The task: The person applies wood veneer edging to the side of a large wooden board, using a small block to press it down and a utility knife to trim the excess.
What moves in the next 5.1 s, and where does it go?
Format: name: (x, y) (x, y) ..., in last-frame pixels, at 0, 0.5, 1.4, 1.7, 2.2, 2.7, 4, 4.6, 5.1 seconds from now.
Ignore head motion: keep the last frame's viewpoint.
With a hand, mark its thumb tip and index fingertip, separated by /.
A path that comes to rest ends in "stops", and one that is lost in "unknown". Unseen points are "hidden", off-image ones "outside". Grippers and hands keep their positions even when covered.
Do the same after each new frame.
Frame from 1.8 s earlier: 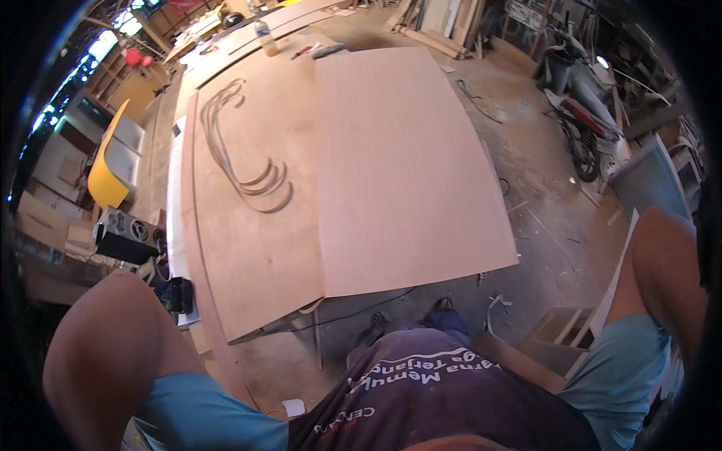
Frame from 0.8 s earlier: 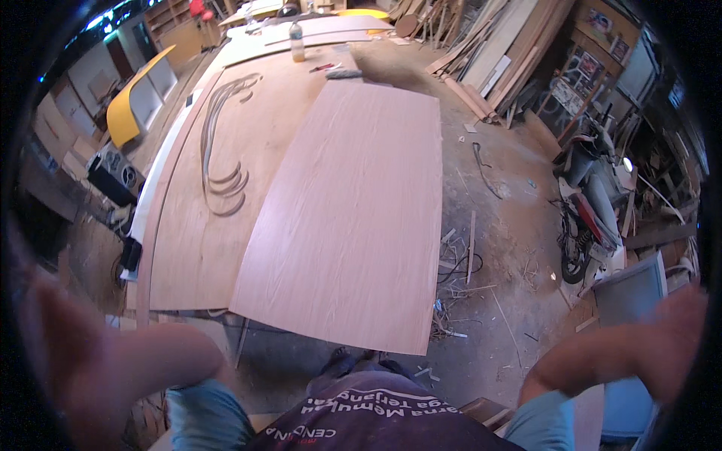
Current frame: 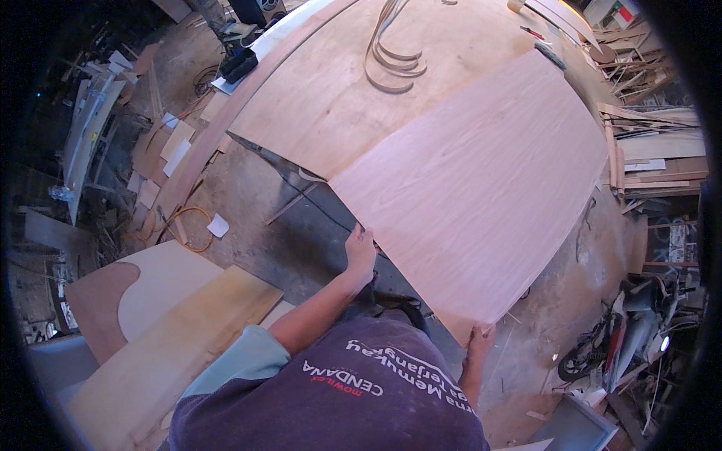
large veneered wooden board: (485, 186) (492, 165) (511, 167) (507, 167) (497, 171) (494, 174) (521, 137) stops
left hand: (369, 231)/(370, 224) (360, 225)/(348, 215) (366, 237)/(354, 225) (369, 245)/(356, 234) (394, 280)/(390, 273) (412, 281)/(410, 275) (499, 187)/(473, 171) (524, 133)/(499, 119) (578, 163)/(574, 162)
right hand: (477, 325)/(487, 319) (475, 315)/(489, 304) (473, 316)/(482, 304) (472, 316)/(479, 305) (473, 319)/(478, 307) (470, 338)/(469, 332) (595, 249)/(593, 245) (590, 260)/(586, 262) (621, 160)/(619, 160)

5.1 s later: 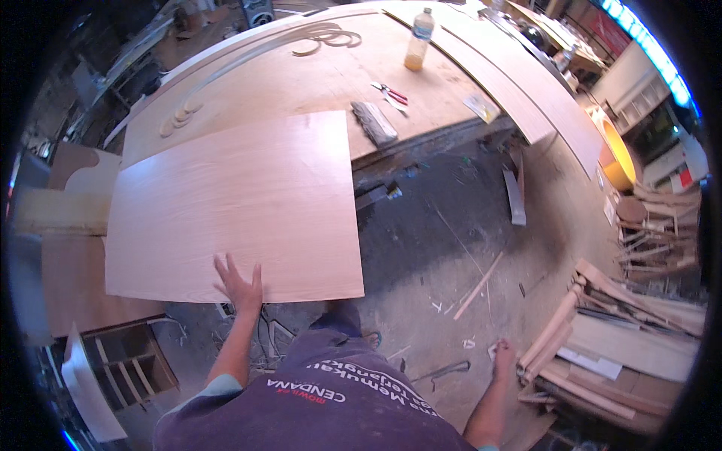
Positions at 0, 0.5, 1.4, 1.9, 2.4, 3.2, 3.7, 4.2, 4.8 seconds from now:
small cloth-wrapped wooden block: (375, 124) (375, 124) (364, 118) (317, 196) (251, 163) (106, 306) (80, 271) (114, 187) (117, 184)
left hand: (252, 269)/(222, 255) (256, 308)/(231, 315) (402, 405)/(402, 414) (314, 443)/(310, 444) (281, 429)/(281, 433) (109, 307)/(115, 304) (84, 272)/(85, 269) (121, 191)/(122, 190) (124, 191)/(125, 186)
right hand: (491, 343)/(491, 341) (431, 244)/(435, 231) (373, 136)/(372, 117) (332, 214)/(339, 184) (260, 179)/(268, 166) (119, 305)/(118, 294) (148, 224)/(152, 208) stops

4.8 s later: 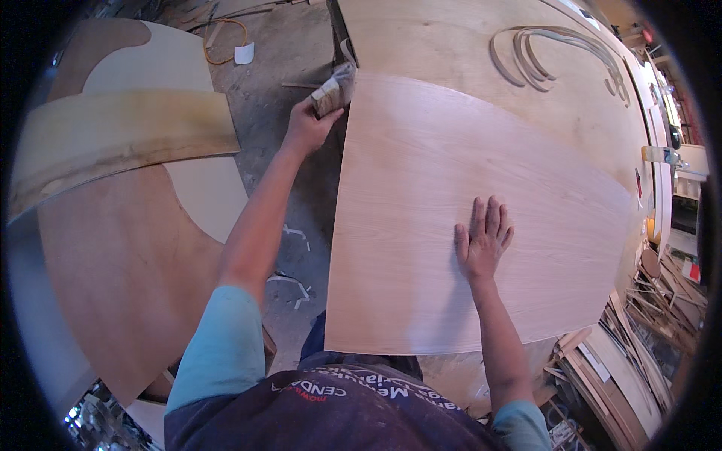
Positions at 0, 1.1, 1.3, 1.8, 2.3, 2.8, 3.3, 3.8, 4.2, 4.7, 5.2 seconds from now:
small cloth-wrapped wooden block: (334, 91) (305, 320) (305, 341) (302, 315) (318, 129) (334, 59) (312, 219) (304, 324) (296, 330) (316, 363) (482, 372)
left hand: (342, 111)/(337, 98) (317, 332)/(312, 315) (316, 349)/(314, 332) (313, 324)/(309, 304) (332, 148)/(325, 136) (345, 76)/(334, 66) (328, 235)/(316, 225) (318, 335)/(310, 326) (306, 341)/(296, 332) (322, 363)/(299, 346) (468, 398)/(472, 378)
right hand: (460, 225)/(480, 199) (456, 217)/(480, 189) (455, 215)/(479, 187) (455, 218)/(478, 192) (455, 225)/(478, 199) (456, 223)/(479, 196) (458, 215)/(481, 189) (457, 207)/(478, 181) (448, 202)/(469, 176) (433, 359)/(448, 335) (452, 386)/(494, 370)

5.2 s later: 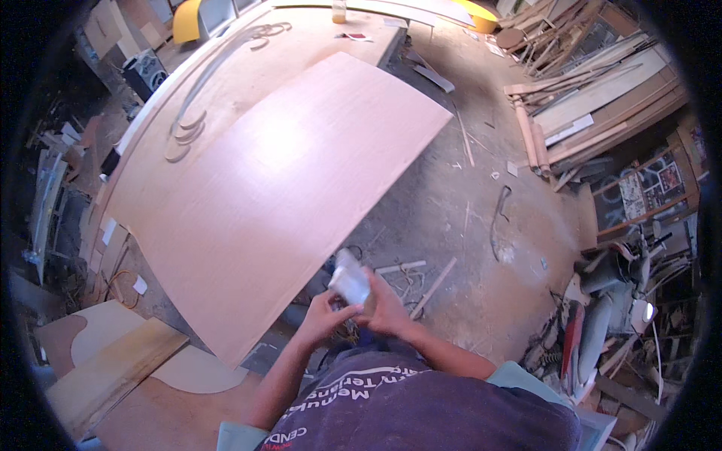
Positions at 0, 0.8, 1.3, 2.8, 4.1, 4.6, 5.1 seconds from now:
large veneered wooden board: (288, 186) (288, 186) (288, 186) (288, 186) (343, 161) (339, 152) (337, 145)
small cloth-wrapped wooden block: (351, 281) (507, 296) (515, 219) (378, 29) stops
red utility knife: (352, 36) (352, 36) (352, 36) (352, 36) (338, 51) (338, 52) (341, 46)
left hand: (360, 310)/(354, 295) (439, 186)/(429, 181) (431, 124)/(423, 122) (407, 79)/(407, 87) (399, 104)/(398, 110) (399, 106)/(395, 110) (429, 121)/(430, 133)
right hand: (356, 318)/(368, 267) (503, 303)/(513, 294) (514, 222)/(522, 217) (356, 34)/(350, 31) (341, 52)/(333, 56) (343, 53)/(334, 56) (343, 49)/(336, 51)

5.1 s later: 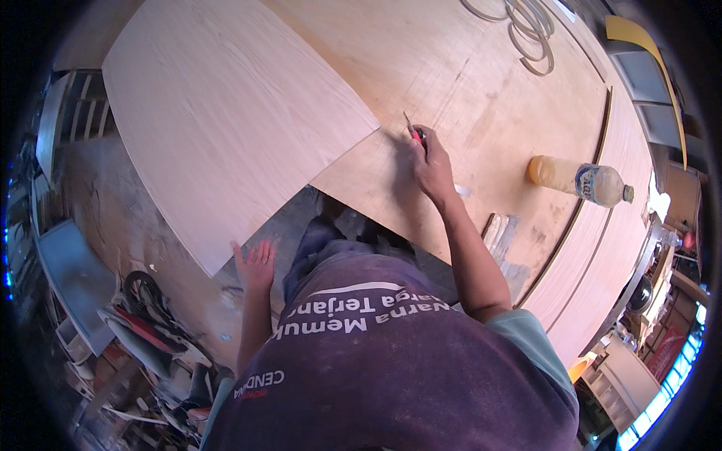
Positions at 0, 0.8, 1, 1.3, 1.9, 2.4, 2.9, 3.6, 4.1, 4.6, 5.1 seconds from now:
large veneered wooden board: (226, 118) (223, 102) (223, 106) (224, 106) (223, 109) stops
red utility knife: (416, 135) (388, 134) (387, 135) (387, 135) (380, 139) (376, 141) (364, 150) (384, 167) (393, 135) (417, 153) (388, 140)
left hand: (230, 244)/(255, 246) (193, 231)/(212, 223) (199, 234)/(219, 228) (198, 234)/(220, 229) (195, 234)/(218, 230) (196, 232)/(218, 228) (196, 231)/(217, 228) (197, 230)/(218, 228) (193, 232)/(214, 226) stops
right hand: (413, 140)/(416, 128) (393, 140)/(404, 132) (393, 141)/(402, 132) (393, 139)/(401, 131) (386, 142)/(393, 138) (380, 144)/(389, 139) (364, 156)/(377, 149) (376, 166)/(390, 161) (373, 134)/(395, 137) (408, 156)/(423, 148) (388, 148)/(400, 134)

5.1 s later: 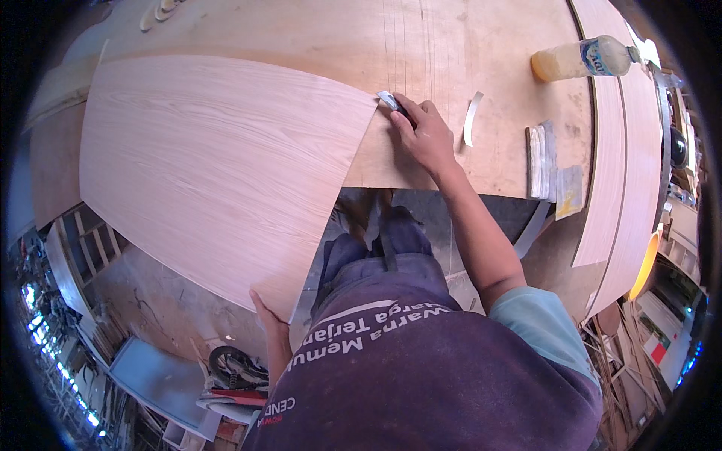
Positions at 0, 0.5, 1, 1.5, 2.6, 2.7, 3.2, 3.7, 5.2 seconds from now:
red utility knife: (395, 107) (388, 105) (375, 125) (384, 114) (374, 126) (370, 139) (370, 139) (401, 132) (439, 100)
left hand: (250, 292)/(266, 280) (251, 291)/(268, 281) (251, 291)/(269, 280) (252, 291)/(270, 280) (251, 290)/(268, 281) (251, 290)/(268, 281) (251, 290)/(270, 279) (252, 289)/(270, 277) (255, 274)/(222, 287)
right hand: (398, 115)/(401, 96) (393, 117)/(393, 97) (384, 134)/(384, 116) (390, 126)/(390, 108) (382, 139)/(382, 121) (378, 149)/(378, 129) (375, 152)/(376, 134) (386, 148)/(400, 128) (443, 120)/(449, 98)

